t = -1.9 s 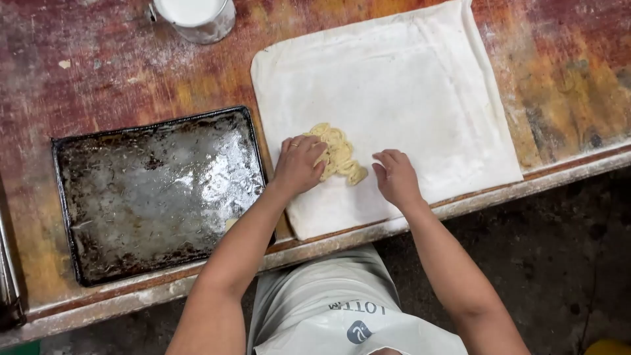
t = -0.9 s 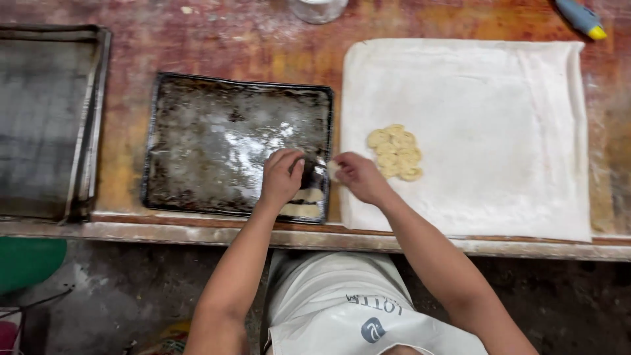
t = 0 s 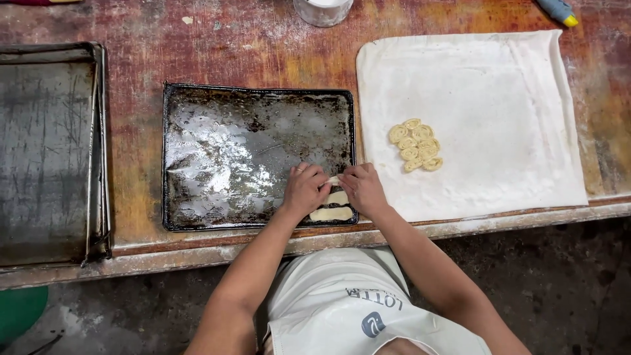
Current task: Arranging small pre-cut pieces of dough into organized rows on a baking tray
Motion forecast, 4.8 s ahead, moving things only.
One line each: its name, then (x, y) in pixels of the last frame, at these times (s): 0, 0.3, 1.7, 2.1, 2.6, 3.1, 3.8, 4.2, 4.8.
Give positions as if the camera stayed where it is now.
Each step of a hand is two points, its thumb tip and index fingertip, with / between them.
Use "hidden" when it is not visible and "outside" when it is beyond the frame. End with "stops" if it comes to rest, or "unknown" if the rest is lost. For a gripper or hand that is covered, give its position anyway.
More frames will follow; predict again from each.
small dough piece: hidden hidden hidden hidden (411, 160) (415, 159) (333, 150) stops
left hand: (328, 182)/(325, 181) (345, 206)/(334, 175) (308, 161)/(309, 155) (331, 166)/(330, 160) (342, 187)/(329, 161) (406, 157)/(405, 152) (306, 147)/(306, 142) (329, 154)/(328, 147) (341, 172)/(327, 147)
right hand: (338, 179)/(340, 178) (339, 209)/(335, 176) (337, 154)/(333, 148) (336, 165)/(337, 162) (335, 191)/(337, 159) (413, 169)/(412, 161) (333, 149)/(333, 138) (336, 151)/(339, 150) (336, 174)/(338, 146)

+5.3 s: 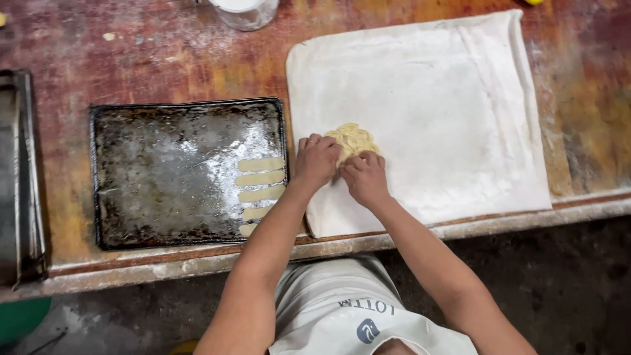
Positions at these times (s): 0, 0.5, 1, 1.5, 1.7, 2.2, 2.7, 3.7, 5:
small dough piece: (342, 163) (264, 150) (265, 148) (255, 150) stops
small dough piece: hidden hidden hidden hidden hidden (361, 161) (266, 133) (256, 135) (252, 133)
left hand: (338, 157)/(336, 156) (229, 145)/(229, 139) (255, 151)/(253, 148) (251, 170)/(246, 145) (260, 168)/(251, 144) (358, 151)/(354, 152) (228, 127)/(227, 122) (255, 154)/(250, 129) (221, 117)/(220, 110)
right hand: (343, 171)/(345, 169) (259, 143)/(260, 133) (264, 148)/(267, 147) (255, 174)/(261, 144) (263, 176)/(269, 144) (360, 170)/(363, 168) (276, 128)/(274, 129) (264, 162)/(258, 128) (255, 117)/(255, 106)

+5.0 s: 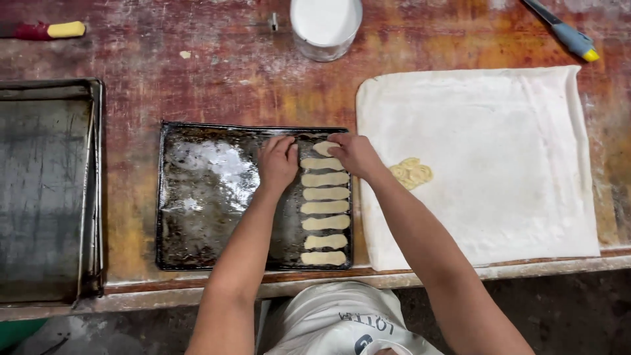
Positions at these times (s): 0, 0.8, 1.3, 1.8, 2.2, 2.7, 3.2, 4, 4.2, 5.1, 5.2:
small dough piece: hidden hidden hidden (410, 175) (433, 179) (273, 252) (279, 252) (269, 264) stops
small dough piece: hidden hidden hidden hidden hidden (393, 200) (393, 200) (393, 200) (393, 200) (401, 203) (373, 210)
left hand: (295, 146)/(293, 139) (326, 155)/(326, 134) (333, 168)/(325, 144) (406, 174)/(405, 171) (390, 179)/(393, 168) (262, 249)/(264, 237) (274, 258)/(274, 249) (271, 298)/(268, 261) (273, 294)/(270, 258) (381, 188)/(384, 182) (339, 194)/(341, 186)
right hand: (331, 149)/(330, 138) (329, 168)/(327, 137) (327, 172)/(334, 143) (414, 184)/(413, 178) (437, 182)/(435, 174) (290, 246)/(291, 235) (282, 259)/(281, 248) (272, 293)/(280, 258) (274, 290)/(280, 255) (395, 205)/(397, 202) (366, 215)/(372, 200)

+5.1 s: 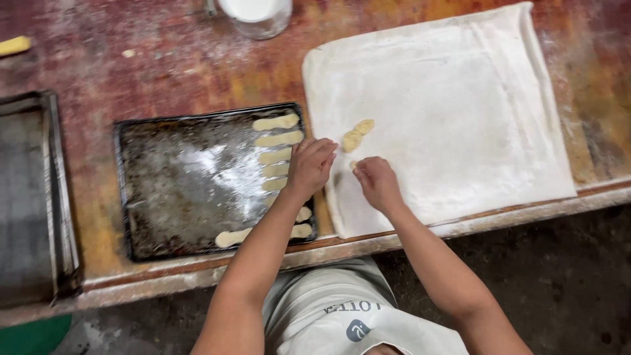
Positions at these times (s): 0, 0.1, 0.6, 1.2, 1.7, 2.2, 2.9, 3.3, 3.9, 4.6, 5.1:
small dough piece: (354, 166) (324, 175) (231, 221) (236, 221) (231, 227) (238, 222) stops
small dough piece: (351, 141) (351, 141) (351, 141) (351, 141) (351, 141) (349, 135) (265, 178) (239, 206) stops
left hand: (334, 154)/(337, 148) (293, 166)/(295, 157) (238, 225)/(237, 208) (235, 222)/(232, 225) (232, 255)/(228, 224) (350, 150)/(345, 142) (265, 181)/(263, 172) (237, 218)/(236, 200) (235, 209)/(232, 201) (281, 189)/(271, 167) (363, 143)/(367, 137)
right hand: (355, 170)/(358, 167) (325, 184)/(329, 168) (243, 221)/(242, 206) (246, 222)/(248, 221) (231, 253)/(242, 220) (363, 144)/(360, 135) (323, 158)/(325, 149) (244, 212)/(244, 199) (245, 208)/(248, 205) (316, 171)/(320, 151) (373, 144)/(371, 143)

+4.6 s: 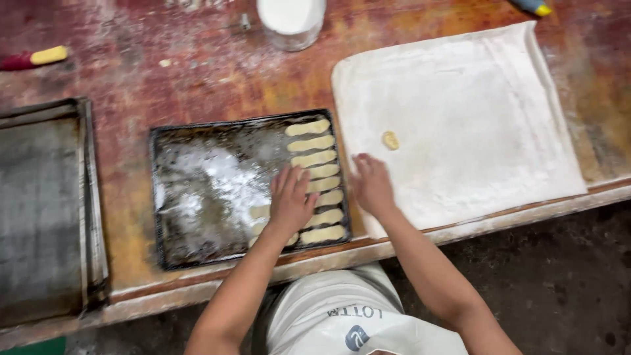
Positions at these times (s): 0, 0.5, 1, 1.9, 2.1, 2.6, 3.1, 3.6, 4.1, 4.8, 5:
small dough piece: (390, 140) (395, 138) (313, 163) (273, 198) stops
metal cup of sugar: (292, 19) (292, 19) (292, 19) (292, 19) (292, 19) (292, 19) (292, 19) (292, 19) (292, 19) (317, 22) (398, 47)
left hand: (318, 194)/(308, 173) (390, 149)/(392, 144) (308, 161)/(308, 159) (267, 201)/(268, 193) (267, 199)/(267, 198) (273, 224)/(265, 198) (275, 217)/(265, 189) (417, 196)/(410, 197) (377, 136)/(367, 129) (301, 40)/(294, 45) (373, 49)/(356, 39)
right hand: (349, 176)/(353, 157) (398, 150)/(396, 150) (311, 168)/(310, 157) (279, 202)/(279, 195) (278, 200)/(282, 199) (272, 227)/(272, 197) (293, 218)/(295, 183) (441, 183)/(440, 166) (409, 167)/(402, 153) (414, 148)/(409, 138) (437, 141)/(432, 130)

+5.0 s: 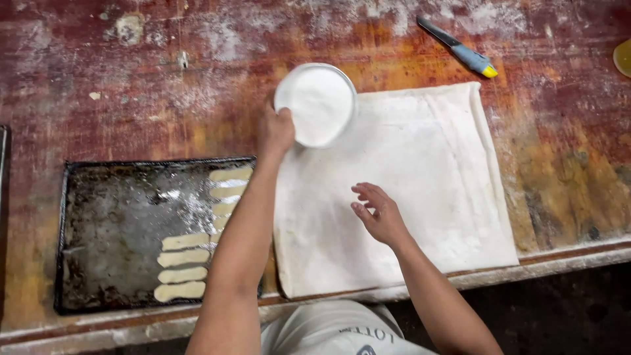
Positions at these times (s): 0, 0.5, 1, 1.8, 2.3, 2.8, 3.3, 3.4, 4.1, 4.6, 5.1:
metal cup of sugar: (315, 106) (403, 183) (391, 158) (331, 168) (238, 111) (217, 88) stops
left hand: (283, 107)/(273, 92) (386, 185)/(379, 158) (379, 164)/(381, 138) (303, 174)/(295, 163) (205, 120)/(197, 119) (214, 122)/(205, 120) (300, 237)/(292, 226) (306, 243)/(297, 230) (471, 240)/(468, 230) (486, 183)/(483, 175) (460, 132)/(458, 126)
right hand: (353, 205)/(352, 191) (422, 208)/(422, 197) (386, 191)/(385, 175) (378, 205)/(374, 190) (287, 210)/(281, 196) (301, 199)/(302, 199) (404, 231)/(402, 215) (417, 237)/(414, 222) (492, 244)/(493, 237) (490, 185)/(490, 185) (479, 130)/(476, 121)

